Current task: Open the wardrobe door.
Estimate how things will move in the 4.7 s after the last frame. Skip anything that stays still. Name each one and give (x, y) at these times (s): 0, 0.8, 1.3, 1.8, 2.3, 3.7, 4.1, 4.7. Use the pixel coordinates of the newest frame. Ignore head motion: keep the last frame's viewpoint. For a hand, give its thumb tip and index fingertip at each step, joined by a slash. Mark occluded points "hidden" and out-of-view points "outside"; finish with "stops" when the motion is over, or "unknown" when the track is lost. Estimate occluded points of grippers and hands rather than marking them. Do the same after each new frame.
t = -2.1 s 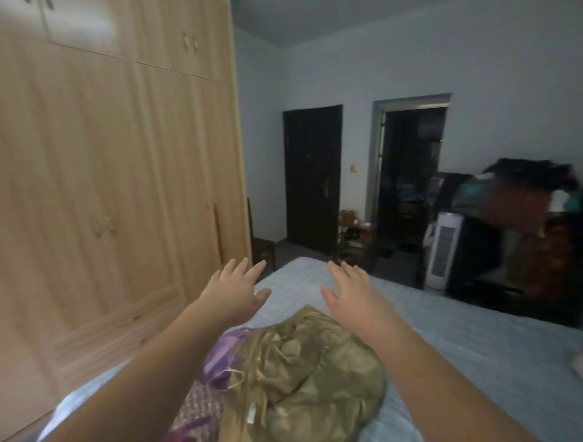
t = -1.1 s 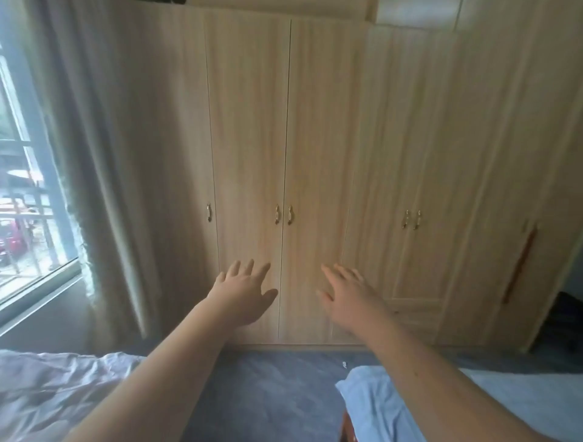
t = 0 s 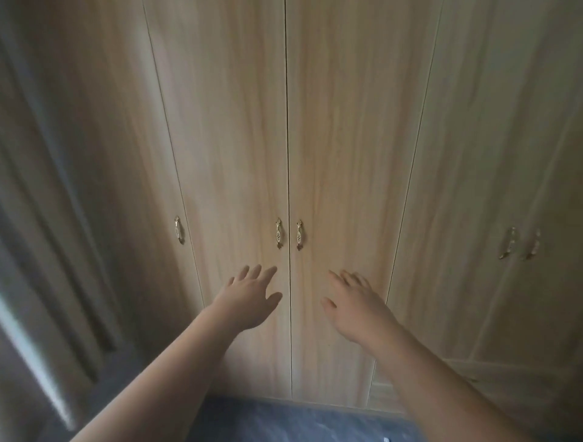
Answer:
light wooden wardrobe door: (346, 191) (332, 199) (347, 222) (421, 243) outside stops
light wooden wardrobe door: (232, 191) (232, 191) (232, 191) (232, 191) (232, 191) (190, 204) (134, 218) (144, 318)
left hand: (281, 290)/(274, 263) (257, 254)/(257, 240) (286, 266)/(289, 250) (352, 309)/(360, 287) (313, 282)/(316, 263) (207, 284)/(200, 268) (151, 326)/(142, 301) (312, 420)/(314, 377)
right hand: (324, 294)/(330, 267) (289, 239)/(294, 235) (299, 272)/(308, 259) (391, 310)/(403, 295) (340, 282)/(349, 264) (239, 280)/(249, 264) (204, 301)/(217, 280) outside/(380, 423)

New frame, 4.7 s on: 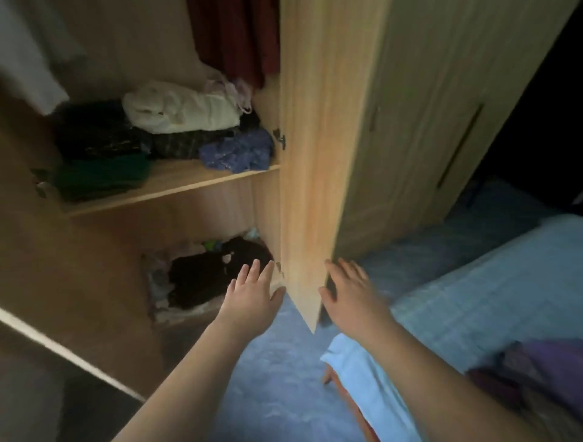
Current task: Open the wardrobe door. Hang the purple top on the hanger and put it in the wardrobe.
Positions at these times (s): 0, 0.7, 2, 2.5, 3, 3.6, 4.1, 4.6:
purple tweed jacket: hidden outside outside outside outside (580, 405) outside outside
left hand: (284, 281)/(270, 256) outside outside/(569, 430) outside/(580, 440) outside outside outside (578, 438)/(557, 417)
right hand: (323, 286)/(328, 259) outside outside outside outside outside outside (582, 435)/(566, 432)

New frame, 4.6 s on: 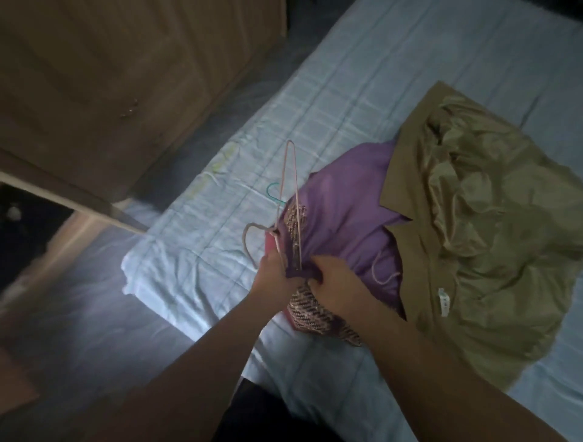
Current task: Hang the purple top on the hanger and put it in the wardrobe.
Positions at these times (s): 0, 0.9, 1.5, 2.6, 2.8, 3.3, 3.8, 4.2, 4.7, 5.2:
purple tweed jacket: (342, 228) (309, 230) (233, 251) (252, 259) (256, 260) (259, 259) (226, 243) (235, 188) hidden hidden
pale pink wire hanger: (284, 228) (178, 206) (101, 194) (124, 209) (135, 218) (134, 215) (71, 168) outside hidden hidden
left hand: (311, 280)/(299, 264) (219, 246)/(210, 240) (144, 243)/(141, 233) (161, 262)/(158, 256) (170, 266)/(166, 262) (168, 268)/(168, 254) (131, 230)/(127, 209) (77, 29)/outside unknown
right hand: (313, 276)/(310, 272) (267, 250)/(266, 242) (215, 195)/(216, 191) (245, 241)/(238, 229) (241, 228)/(232, 221) (256, 211)/(254, 207) (252, 158)/(251, 153) (418, 38)/(436, 5) unknown

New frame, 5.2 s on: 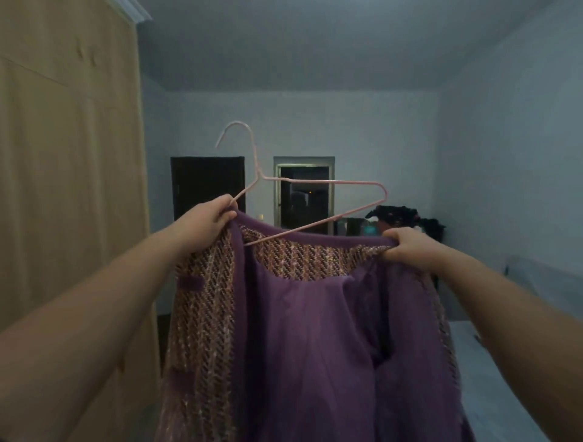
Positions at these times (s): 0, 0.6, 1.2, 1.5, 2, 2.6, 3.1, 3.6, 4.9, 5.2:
purple tweed jacket: (305, 337) (310, 348) (324, 343) (340, 338) (332, 362) outside hidden hidden hidden hidden
pale pink wire hanger: (271, 193) (299, 227) (318, 232) (335, 223) (312, 258) (53, 284) hidden hidden hidden hidden
left hand: (234, 212)/(236, 217) (263, 240)/(266, 245) (286, 237)/(284, 245) (297, 228)/(298, 236) (262, 267)/(261, 265) outside unknown
right hand: (378, 259)/(383, 256) (398, 246)/(400, 251) (360, 243)/(366, 238) (371, 259)/(372, 266) (358, 275)/(349, 266) (131, 282)/(118, 280) unknown

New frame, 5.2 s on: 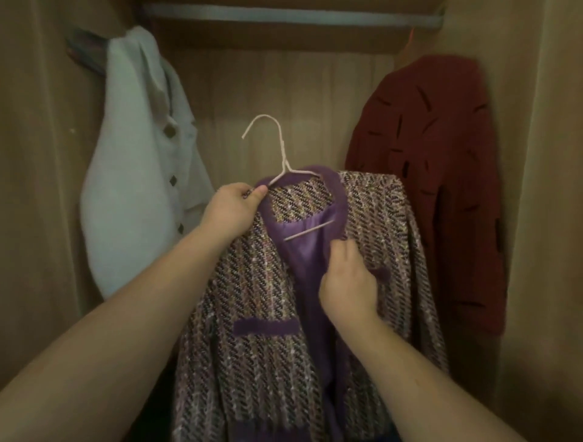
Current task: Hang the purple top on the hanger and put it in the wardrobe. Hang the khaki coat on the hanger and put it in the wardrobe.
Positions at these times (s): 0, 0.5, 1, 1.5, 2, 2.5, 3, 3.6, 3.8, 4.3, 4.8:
purple tweed jacket: (301, 310) (308, 294) (341, 222) (366, 151) (376, 124) (376, 148) (424, 210) hidden hidden hidden hidden
pale pink wire hanger: (289, 178) (301, 178) (340, 112) (363, 64) (381, 42) (366, 67) hidden hidden hidden hidden hidden
left hand: (264, 184)/(258, 202) (273, 184)/(267, 200) (312, 131)/(305, 115) (341, 86)/(341, 61) (358, 87)/(356, 61) (381, 97)/(380, 71) outside unknown
right hand: (330, 274)/(333, 251) (350, 207)/(354, 174) (377, 126)/(391, 126) (396, 74)/(404, 73) (410, 43)/(419, 44) (407, 91)/(415, 63) outside unknown

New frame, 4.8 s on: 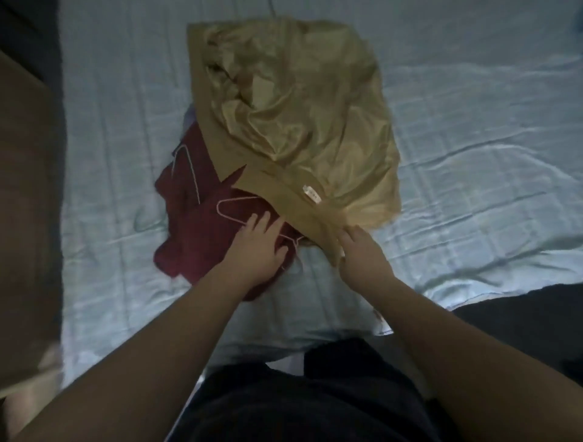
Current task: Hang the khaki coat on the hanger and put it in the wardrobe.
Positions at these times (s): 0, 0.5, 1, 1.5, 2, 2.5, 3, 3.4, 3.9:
khaki coat: (296, 128) (314, 153) (310, 161) (301, 124) (314, 116) (327, 117) (332, 117) (336, 118) (391, 23)
pink wire hanger: (273, 223) (273, 223) (260, 219) (318, 206) (377, 177) (420, 184) (416, 174) (422, 141) hidden
left hand: (285, 245)/(280, 212) (288, 244)/(275, 226) (278, 249)/(269, 232) (249, 222)/(243, 192) (292, 191)/(299, 153) (333, 182)/(354, 156) (354, 149)/(352, 158) (339, 152)/(334, 146) unknown
right hand: (348, 265)/(338, 235) (326, 252)/(313, 216) (315, 236)/(305, 228) (364, 212)/(351, 193) (435, 195)/(410, 178) (450, 191)/(437, 185) (440, 192)/(431, 188) (458, 170)/(442, 154) unknown

